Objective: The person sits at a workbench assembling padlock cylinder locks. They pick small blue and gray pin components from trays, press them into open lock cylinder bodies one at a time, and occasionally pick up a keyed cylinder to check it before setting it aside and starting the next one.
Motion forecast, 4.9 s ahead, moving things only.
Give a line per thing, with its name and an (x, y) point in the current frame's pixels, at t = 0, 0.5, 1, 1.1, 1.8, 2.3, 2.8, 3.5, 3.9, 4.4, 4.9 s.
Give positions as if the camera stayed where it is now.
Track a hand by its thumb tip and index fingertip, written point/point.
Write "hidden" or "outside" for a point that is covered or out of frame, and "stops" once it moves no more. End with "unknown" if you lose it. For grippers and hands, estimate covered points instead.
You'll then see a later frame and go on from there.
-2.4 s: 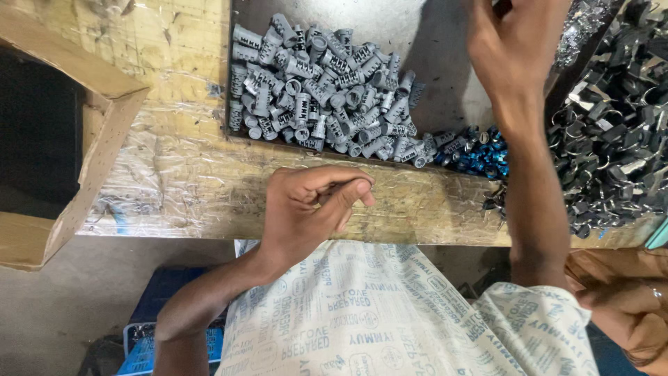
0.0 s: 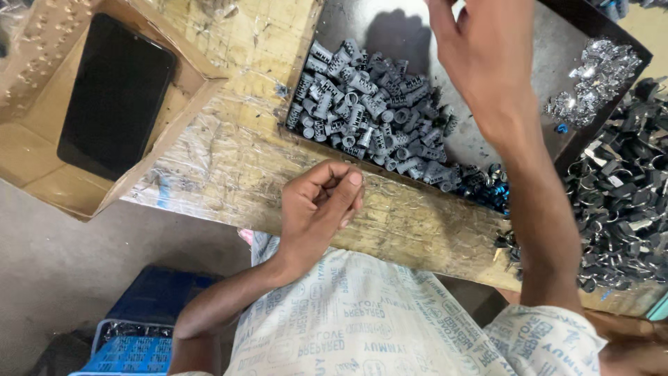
gray lock cylinder: hidden (450, 129) (450, 129) (450, 129) (446, 128) (436, 214) (438, 225) (435, 220) (426, 230) (415, 229) (421, 235)
tiny metal shutter with spring: hidden (388, 193) (394, 210) (396, 210) (390, 192) (425, 209) (428, 214) hidden hidden hidden hidden
left hand: (357, 180)/(363, 188) (376, 190)/(386, 190) (381, 206)/(388, 202) (384, 205)/(390, 201) (381, 197)/(388, 201) (418, 208)/(421, 221) (422, 212)/(419, 227) (422, 216)/(415, 217) (417, 238)/(419, 215) (407, 220)/(410, 215) (400, 227)/(408, 215)

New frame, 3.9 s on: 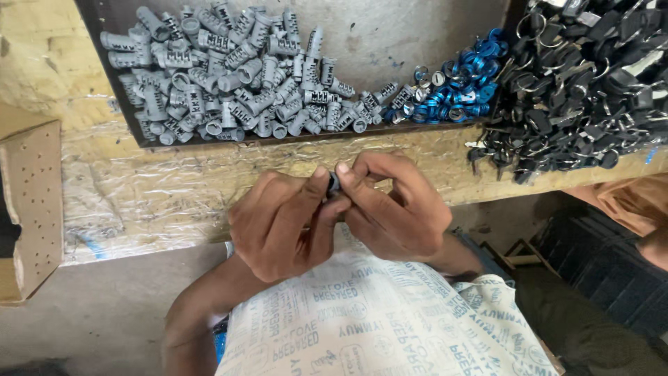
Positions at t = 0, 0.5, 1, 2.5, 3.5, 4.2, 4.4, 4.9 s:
gray lock cylinder: (333, 184) (324, 186) (333, 191) (288, 186) (313, 174) (323, 228) (321, 218) (317, 191)
blue cylinder cap: hidden hidden hidden hidden (371, 119) (325, 217) (324, 209) (320, 190)
left hand: (338, 192)/(321, 169) (311, 180)/(309, 174) (317, 187)/(308, 174) (282, 187)/(277, 179) (308, 173)/(307, 163) (324, 218)/(319, 203) (342, 226)/(348, 213) (325, 192)/(326, 183)
right hand: (345, 187)/(346, 170) (330, 186)/(340, 176) (342, 188)/(349, 179) (437, 71)/(446, 63) (371, 111)/(375, 109) (323, 248)/(336, 213) (330, 231)/(350, 217) (537, 111)/(556, 103)

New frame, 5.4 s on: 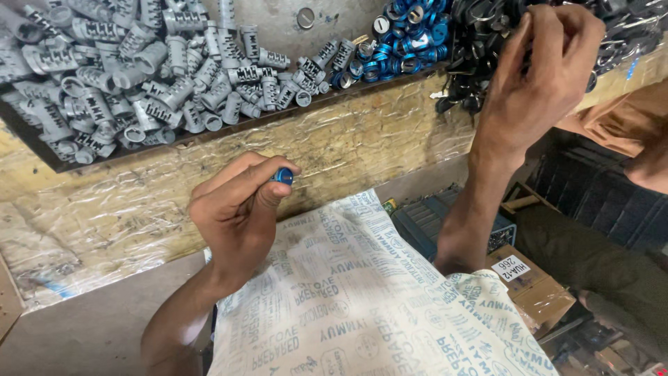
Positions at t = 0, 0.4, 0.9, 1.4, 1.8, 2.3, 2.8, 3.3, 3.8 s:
blue cylinder cap: (285, 175) (290, 184) (288, 172) (282, 170) (296, 187) hidden hidden hidden hidden
black-headed keys on a ring: hidden (517, 16) (480, 78) (325, 145) (312, 178) hidden hidden hidden hidden
left hand: (291, 178)/(292, 165) (296, 183)/(297, 170) (292, 174)/(299, 162) (284, 177)/(291, 164) (291, 187)/(297, 174) (305, 179)/(302, 172) (287, 147)/(287, 134) (256, 153)/(260, 152) (243, 146)/(255, 145)
right hand: (517, 22)/(533, 4) outside (516, 68)/(511, 57) (324, 145)/(331, 134) (312, 176)/(326, 175) unknown

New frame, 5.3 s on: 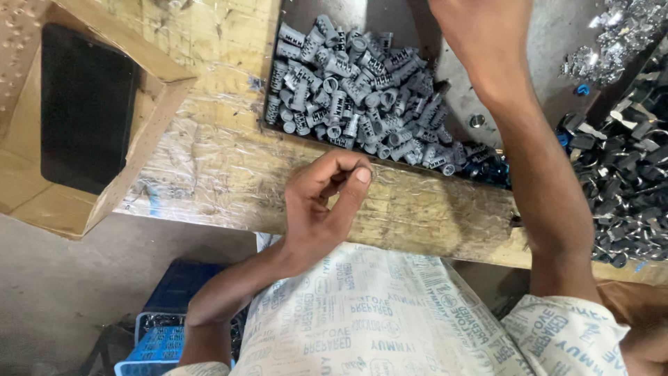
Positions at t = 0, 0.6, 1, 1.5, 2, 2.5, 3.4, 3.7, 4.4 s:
gray lock cylinder: hidden hidden hidden hidden hidden hidden (420, 210) (412, 212) (422, 227)
short gray lock cylinder: hidden hidden (479, 154) (479, 154) (479, 154) (479, 165) (479, 137) stops
tiny metal shutter with spring: hidden hidden (397, 184) (400, 197) (403, 198) (406, 208) (416, 209) (413, 202) hidden
left hand: (366, 173)/(370, 176) (349, 156)/(354, 161) (383, 179)/(397, 178) (384, 193)/(397, 192) (394, 200)/(400, 198) (396, 209)/(400, 209) (409, 207)/(411, 218) (408, 202)/(405, 210) (420, 229)/(426, 215)

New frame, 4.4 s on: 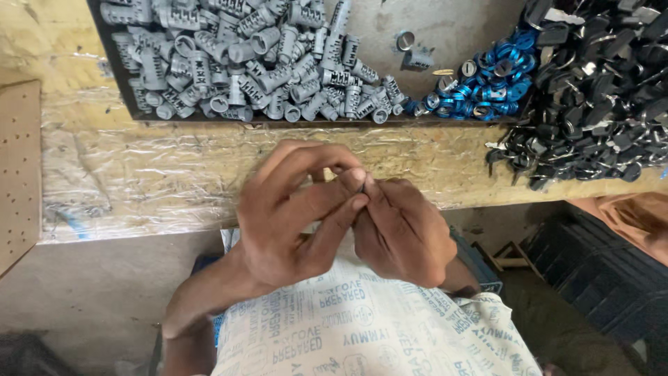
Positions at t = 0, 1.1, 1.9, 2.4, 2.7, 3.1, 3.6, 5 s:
gray lock cylinder: (362, 186) (346, 170) (340, 221) (316, 171) (326, 171) (329, 169) (331, 190) (340, 162)
blue cylinder cap: (405, 40) (425, 3) (363, 109) (327, 171) (337, 172) (342, 170) (343, 192) hidden
black-headed keys on a ring: hidden hidden hidden hidden (565, 10) (505, 167) (419, 174) (371, 161)
left hand: (355, 190)/(353, 173) (337, 165)/(344, 153) (342, 208)/(344, 194) (328, 174)/(331, 161) (339, 176)/(341, 163) (340, 178)/(349, 165) (342, 196)/(348, 184) (341, 177)/(354, 153)
right hand: (355, 189)/(365, 172) (425, 13)/(431, 2) (332, 227)/(358, 201) (530, 47)/(535, 23) (564, 52)/(580, 20) (530, 177)/(532, 170) (411, 193)/(415, 191) outside

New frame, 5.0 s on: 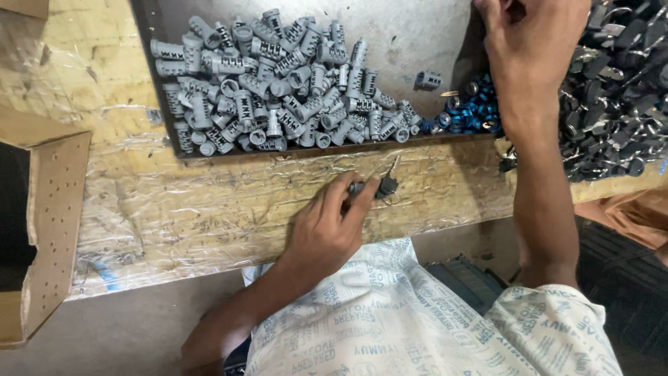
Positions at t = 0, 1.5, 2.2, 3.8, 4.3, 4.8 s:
left hand: (357, 204)/(369, 179) (338, 190)/(341, 188) (343, 189)/(342, 191) (342, 189)/(347, 192) (351, 185)/(349, 189) (342, 188)/(346, 192)
right hand: (493, 2)/(500, 11) outside outside (419, 1)/outside unknown

